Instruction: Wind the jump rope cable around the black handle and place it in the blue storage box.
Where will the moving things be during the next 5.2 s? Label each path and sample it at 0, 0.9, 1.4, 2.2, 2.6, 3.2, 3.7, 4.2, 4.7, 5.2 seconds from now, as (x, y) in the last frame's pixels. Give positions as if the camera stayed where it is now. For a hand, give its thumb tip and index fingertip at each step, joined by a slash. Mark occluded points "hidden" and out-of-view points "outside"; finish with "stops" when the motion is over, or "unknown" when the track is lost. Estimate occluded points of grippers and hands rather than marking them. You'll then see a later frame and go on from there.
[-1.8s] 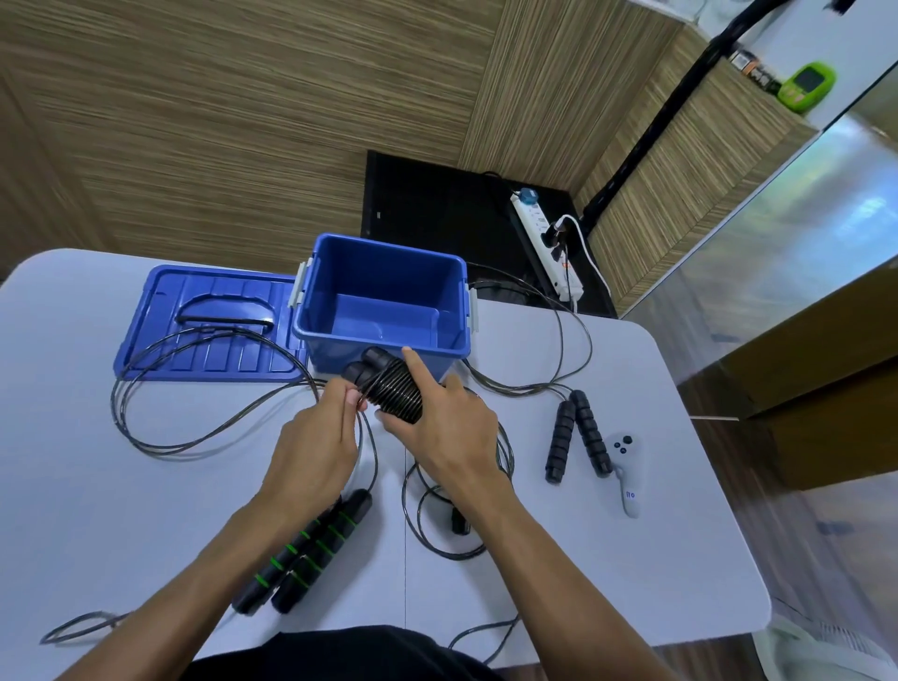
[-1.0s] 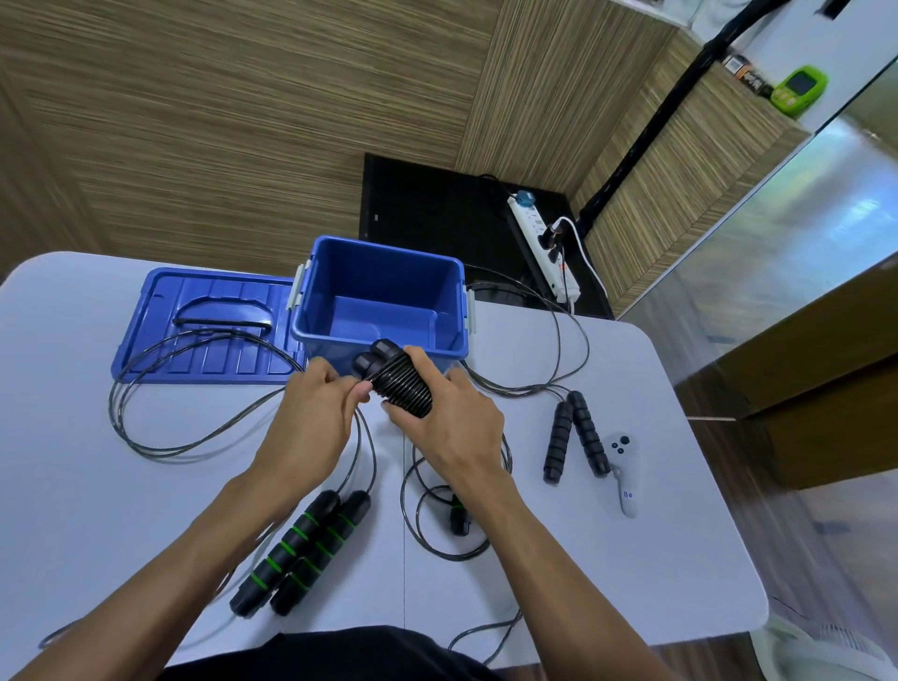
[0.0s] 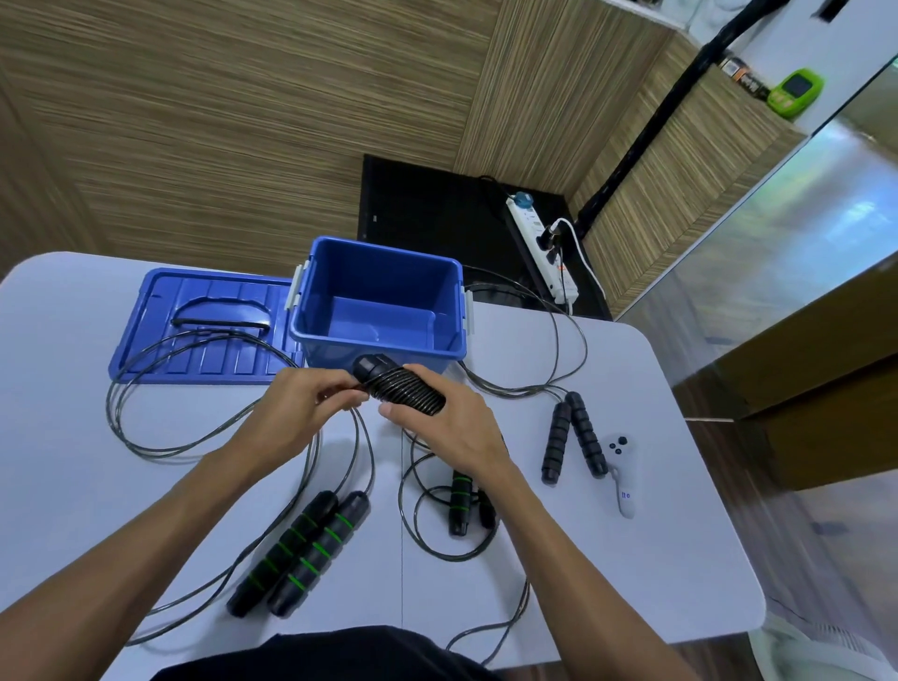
black jump rope with blue-striped handles: (407, 389) (419, 394) (409, 393) (411, 396) (413, 395) (418, 394) (430, 398) (423, 401) (425, 409) (429, 405)
left hand: (364, 398)/(370, 399) (400, 376)/(387, 392) (388, 366)/(382, 385) (393, 382)/(392, 391) (389, 376)/(381, 382) (392, 375)/(393, 370) (415, 396)/(412, 387) (408, 400)/(401, 399) (404, 399)/(405, 398) (414, 400)/(408, 390)
right hand: (383, 401)/(397, 375) (395, 423)/(423, 353) (388, 414)/(416, 369) (387, 416)/(419, 377) (390, 416)/(423, 380) (398, 411)/(430, 375) (414, 410)/(441, 380) (411, 414)/(434, 385) (404, 427)/(437, 392) (413, 420)/(441, 384)

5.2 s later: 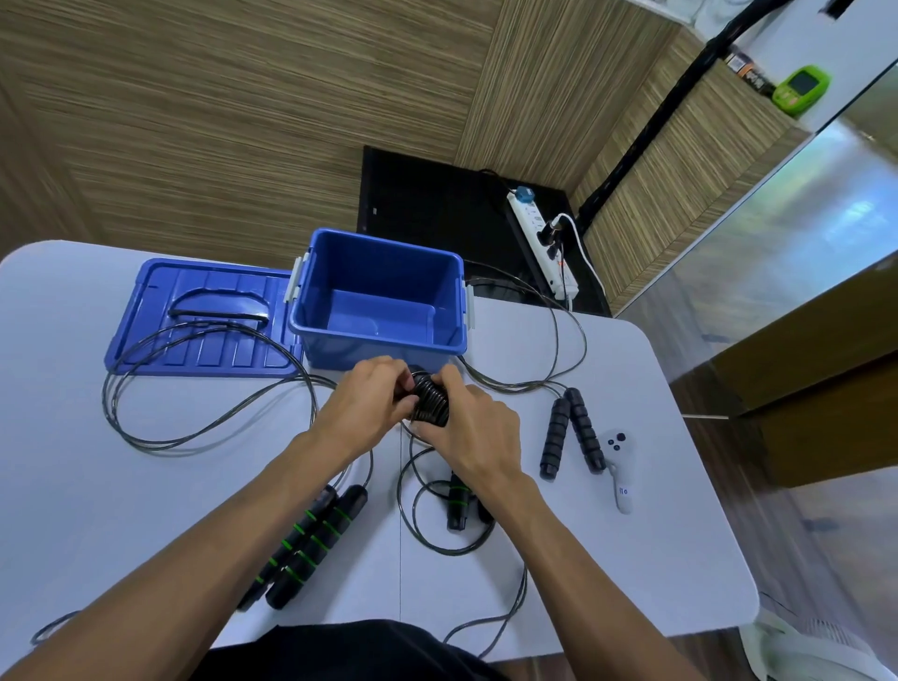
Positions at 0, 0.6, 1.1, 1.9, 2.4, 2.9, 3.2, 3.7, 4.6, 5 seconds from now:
left hand: (414, 394)/(408, 385) (415, 397)/(411, 395) (413, 392)/(404, 381) (412, 392)/(405, 384) (415, 400)/(409, 384) (392, 397)/(389, 394) (393, 381)/(383, 377) (373, 384)/(364, 379) (381, 385)/(372, 379) (381, 377)/(370, 373)
right hand: (414, 415)/(441, 379) (411, 419)/(441, 382) (422, 408)/(436, 379) (422, 413)/(438, 379) (411, 417)/(441, 384) (402, 433)/(424, 384) (448, 392)/(458, 362) (478, 409)/(469, 389) (485, 384)/(477, 408) (487, 383)/(474, 395)

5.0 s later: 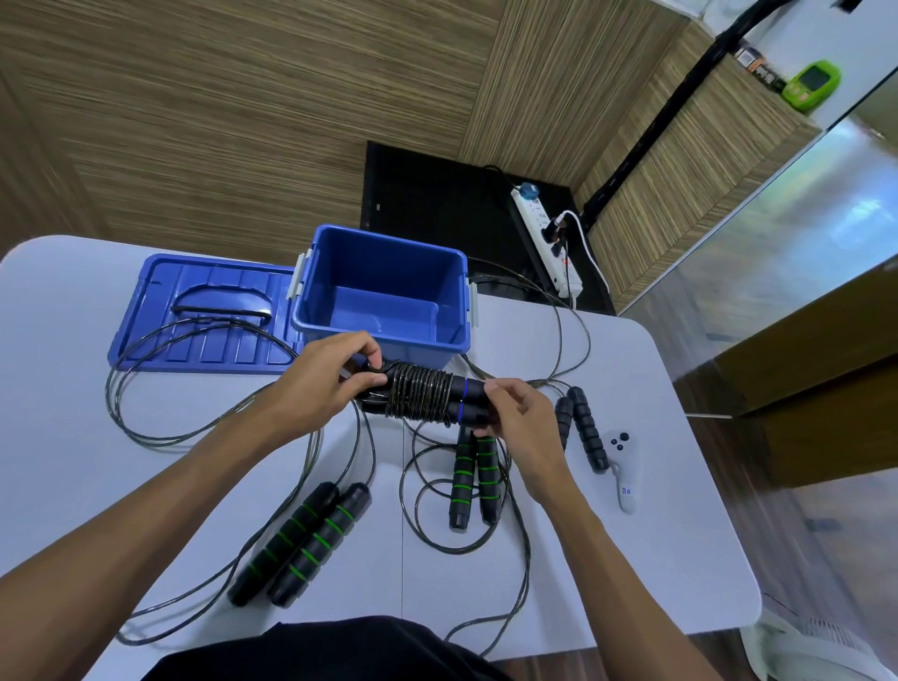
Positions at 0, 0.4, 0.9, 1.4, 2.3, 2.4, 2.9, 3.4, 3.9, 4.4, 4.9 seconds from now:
black jump rope with blue-striped handles: (424, 393) (426, 395) (424, 394) (417, 384) (416, 398) (415, 402) (412, 403) (412, 416) (400, 417) (397, 430) (392, 439)
left hand: (384, 376)/(373, 371) (387, 378)/(377, 375) (403, 376)/(394, 373) (398, 356)/(397, 358) (407, 378)/(384, 370) (398, 380)/(381, 375) (394, 375)/(386, 368) (389, 388)/(387, 391) (391, 396)/(377, 395) (381, 415)/(370, 408) (366, 414)/(365, 415)
right hand: (490, 382)/(477, 394) (494, 371)/(481, 410) (431, 424)/(437, 357) (432, 398)/(434, 353) (440, 430)/(437, 386) (438, 435)/(435, 389) (439, 446)/(437, 392) (439, 454)/(436, 408) (428, 467)/(426, 418) (426, 483)/(419, 425) (422, 463)/(411, 406)

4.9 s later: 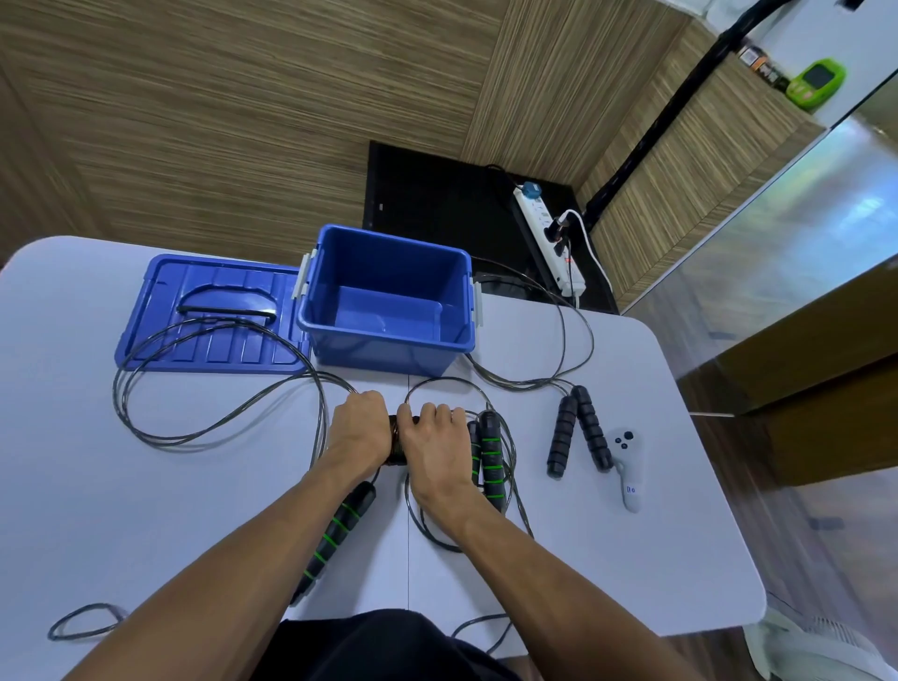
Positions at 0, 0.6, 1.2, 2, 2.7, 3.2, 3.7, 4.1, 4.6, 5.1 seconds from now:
black jump rope with blue-striped handles: (397, 438) (399, 437) (399, 431) (400, 420) (392, 416) (398, 405) (391, 397) (390, 384) (356, 293) (345, 293)
left hand: (372, 414)/(370, 415) (369, 420)/(367, 415) (385, 412)/(375, 426) (389, 402)/(382, 419) (383, 396)/(392, 382) (379, 397)/(383, 347) (386, 378)/(390, 362) (393, 423)/(390, 338) (313, 299)/(322, 231) (324, 262)/(307, 240)
right hand: (427, 462)/(416, 405) (425, 452)/(414, 405) (426, 484)/(425, 424) (437, 487)/(430, 411) (423, 457)/(417, 395) (424, 437)/(420, 379) (418, 416)/(410, 363) (399, 416)/(407, 339) (350, 319)/(378, 254) (331, 299)/(369, 278)

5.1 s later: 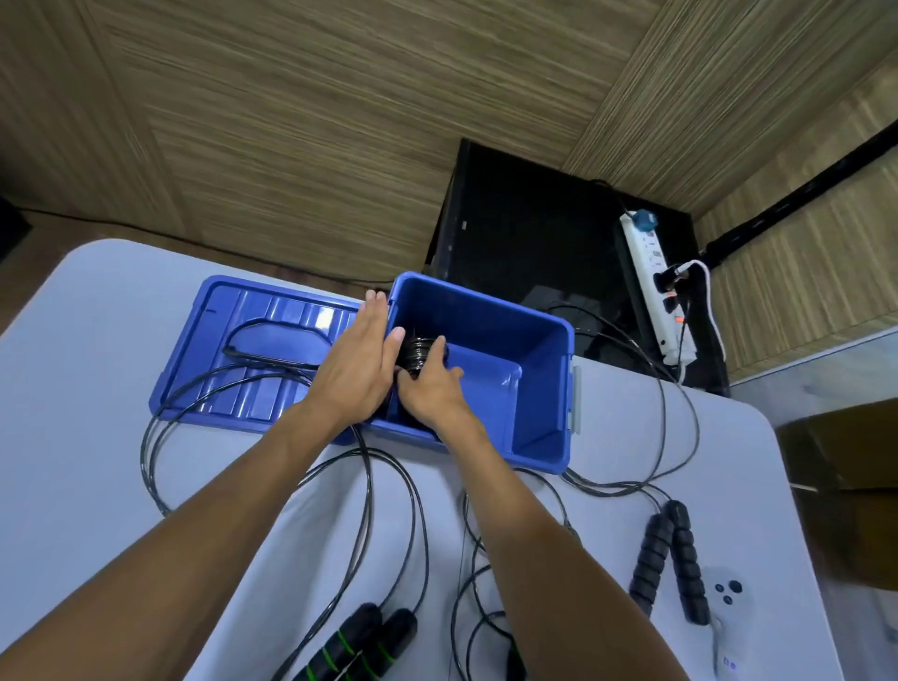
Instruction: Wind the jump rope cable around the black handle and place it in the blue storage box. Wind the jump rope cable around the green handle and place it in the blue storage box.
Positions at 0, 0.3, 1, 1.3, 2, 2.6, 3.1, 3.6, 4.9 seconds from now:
jump rope with green-striped handles: (351, 657) (351, 657) (351, 657) (351, 657) (341, 657) (380, 633) (444, 528) (444, 544) (431, 448)
left hand: (396, 330)/(379, 294) (394, 332)/(380, 295) (315, 581)/(322, 527) (257, 677)/(321, 613) (335, 621)/(401, 660) (334, 638)/(401, 601) (417, 574)/(424, 520) (431, 593)/(424, 549) (430, 531)/(431, 512)
right hand: (396, 369)/(444, 339) (400, 399)/(438, 341) (422, 633)/(440, 577) outside/(426, 662) outside outside/(417, 661) (469, 581)/(478, 532) (467, 577)/(486, 539) (391, 531)/(463, 482)

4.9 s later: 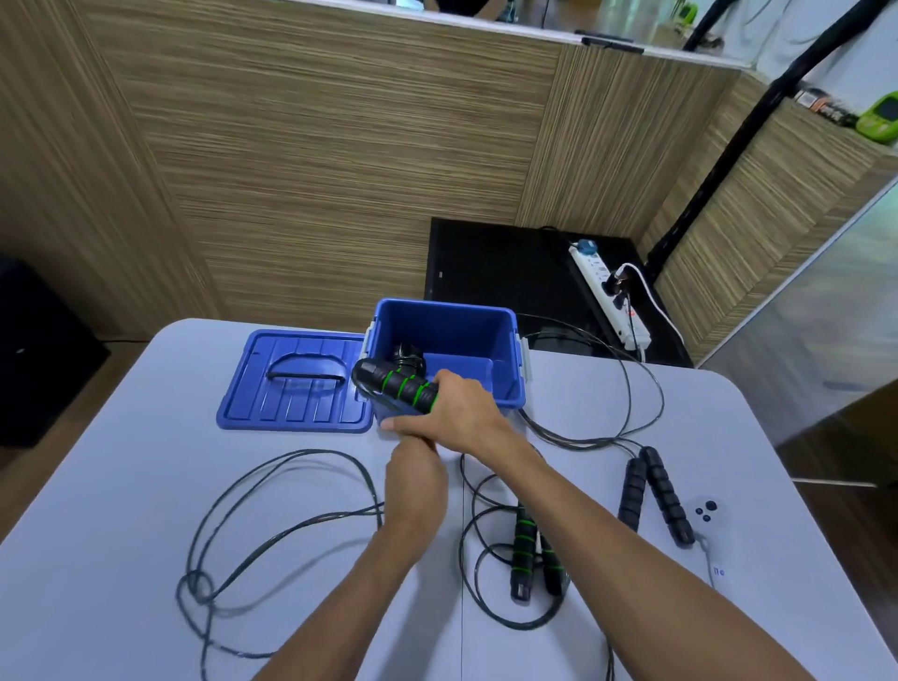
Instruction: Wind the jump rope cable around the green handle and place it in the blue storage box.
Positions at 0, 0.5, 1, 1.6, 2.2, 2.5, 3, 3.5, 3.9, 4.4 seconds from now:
jump rope with green-striped handles: (413, 390) (425, 386) (406, 494) (448, 452) (438, 443) (417, 435) (429, 411) (421, 416) (444, 399) (435, 412)
left hand: (417, 441)/(420, 438) (442, 447)/(444, 448) (402, 453)/(389, 462) (442, 449)/(451, 452) (432, 461)/(452, 492) (415, 419)/(430, 459) (431, 456)/(434, 500) (424, 474)/(425, 503) (420, 461)/(463, 484) (452, 429)/(469, 454)
right hand: (383, 423)/(433, 399) (435, 421)/(441, 408) (435, 500)/(415, 455) (464, 448)/(462, 425) (468, 447)/(465, 413) (442, 448)/(444, 392) (455, 423)/(446, 347) (449, 427)/(442, 346) (478, 414)/(455, 359) (457, 427)/(454, 368)

